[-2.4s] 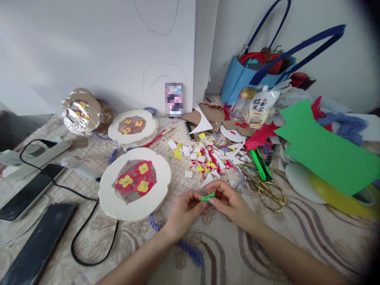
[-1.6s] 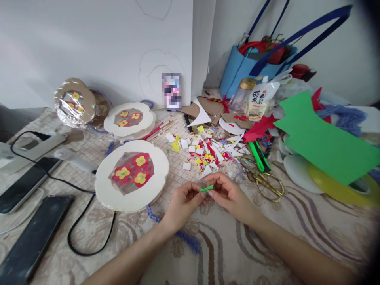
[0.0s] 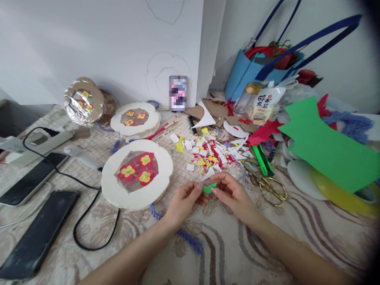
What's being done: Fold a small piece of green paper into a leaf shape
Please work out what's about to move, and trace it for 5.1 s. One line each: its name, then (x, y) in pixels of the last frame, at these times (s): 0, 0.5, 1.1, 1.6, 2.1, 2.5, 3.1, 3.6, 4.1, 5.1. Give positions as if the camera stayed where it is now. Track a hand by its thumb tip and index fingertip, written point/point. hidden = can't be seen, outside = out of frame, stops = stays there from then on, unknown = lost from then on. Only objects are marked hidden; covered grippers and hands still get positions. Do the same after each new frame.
left hand: (206, 184)/(206, 194) (208, 189)/(205, 191) (206, 189)/(203, 189) (207, 191)/(202, 187) (210, 192)/(206, 197) (212, 193)/(207, 196) (206, 187)/(202, 193) (205, 186)/(202, 192) (206, 187)/(203, 191) (209, 191)/(206, 194)
right hand: (213, 188)/(211, 181) (214, 189)/(213, 186) (214, 194)/(211, 191) (214, 194)/(211, 179) (213, 192)/(210, 180) (213, 191)/(208, 182) (187, 110)/(181, 107) (185, 114)/(177, 109) (224, 177)/(218, 178) (207, 187)/(205, 181)

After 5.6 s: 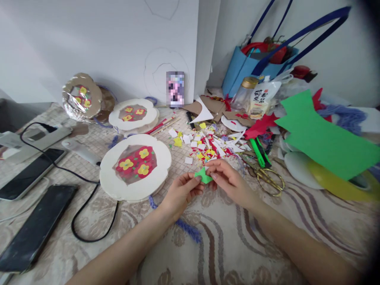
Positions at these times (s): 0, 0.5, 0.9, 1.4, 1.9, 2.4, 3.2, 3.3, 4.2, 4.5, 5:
left hand: (203, 178)/(199, 180) (203, 178)/(199, 180) (205, 179)/(201, 182) (203, 178)/(199, 180) (210, 183)/(205, 184) (202, 177)/(199, 179) (205, 181)/(202, 182) (205, 180)/(201, 182) (200, 174)/(197, 179) (203, 176)/(200, 180) (200, 174)/(196, 179)
right hand: (212, 175)/(206, 168) (215, 176)/(206, 179) (216, 169)/(209, 167) (210, 176)/(207, 175) (210, 182)/(208, 182) (204, 183)/(204, 178) (207, 180)/(207, 180) (207, 180)/(207, 178) (211, 179)/(208, 176) (211, 179)/(210, 176) (217, 185)/(212, 186)

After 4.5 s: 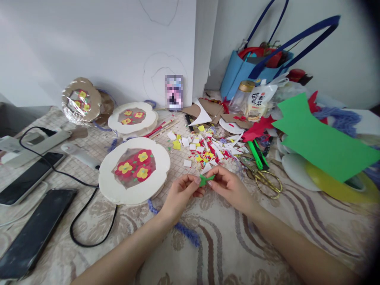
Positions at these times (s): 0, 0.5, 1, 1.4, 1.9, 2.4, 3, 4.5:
left hand: (201, 180)/(199, 184) (198, 178)/(195, 182) (203, 184)/(197, 181) (208, 190)/(202, 182) (209, 193)/(204, 182) (205, 186)/(201, 183) (201, 182)/(197, 179) (205, 181)/(202, 182)
right hand: (210, 182)/(208, 179) (215, 188)/(211, 190) (216, 185)/(210, 183) (215, 184)/(212, 184) (215, 185)/(211, 183) (216, 185)/(210, 186) (213, 187)/(210, 182) (209, 179)/(212, 181)

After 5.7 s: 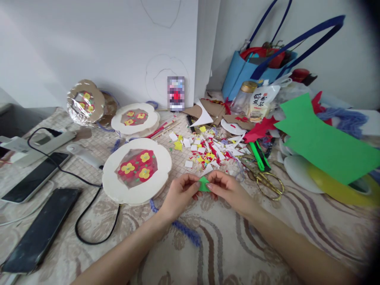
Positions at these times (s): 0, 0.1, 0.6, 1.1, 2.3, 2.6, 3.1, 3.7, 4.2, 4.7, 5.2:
small green paper piece: (204, 184) (204, 184) (204, 183) (202, 181) (198, 174) (198, 174) (199, 173) (202, 175) (199, 176) (196, 175) (197, 172)
left hand: (204, 183)/(203, 184) (203, 181)/(202, 182) (202, 183)/(202, 179) (201, 182)/(199, 175) (198, 170)/(196, 171) (198, 169)/(196, 173) (195, 168)/(195, 175) (198, 171)/(197, 177) (198, 171)/(197, 177) (199, 172)/(198, 177) (200, 174)/(197, 175)
right hand: (206, 184)/(208, 186) (206, 183)/(208, 184) (210, 181)/(208, 181) (209, 181)/(208, 179) (201, 170)/(200, 168) (200, 171)/(201, 170) (202, 170)/(204, 174) (205, 167)/(203, 175) (201, 172)/(203, 179) stops

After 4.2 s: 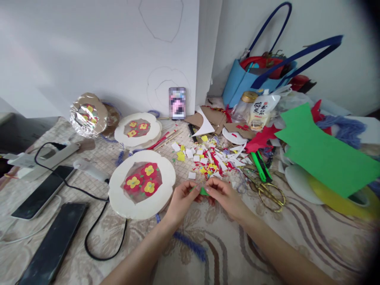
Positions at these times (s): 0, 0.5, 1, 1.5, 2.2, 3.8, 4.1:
large green paper sheet: (324, 153) (324, 153) (324, 153) (324, 153) (324, 153) (330, 153) (334, 146)
right hand: (205, 187)/(207, 194) (206, 186)/(207, 193) (206, 185)/(208, 191) (204, 186)/(206, 192) (277, 163)/(275, 165) (283, 128)/(283, 132) (271, 139)/(269, 138)

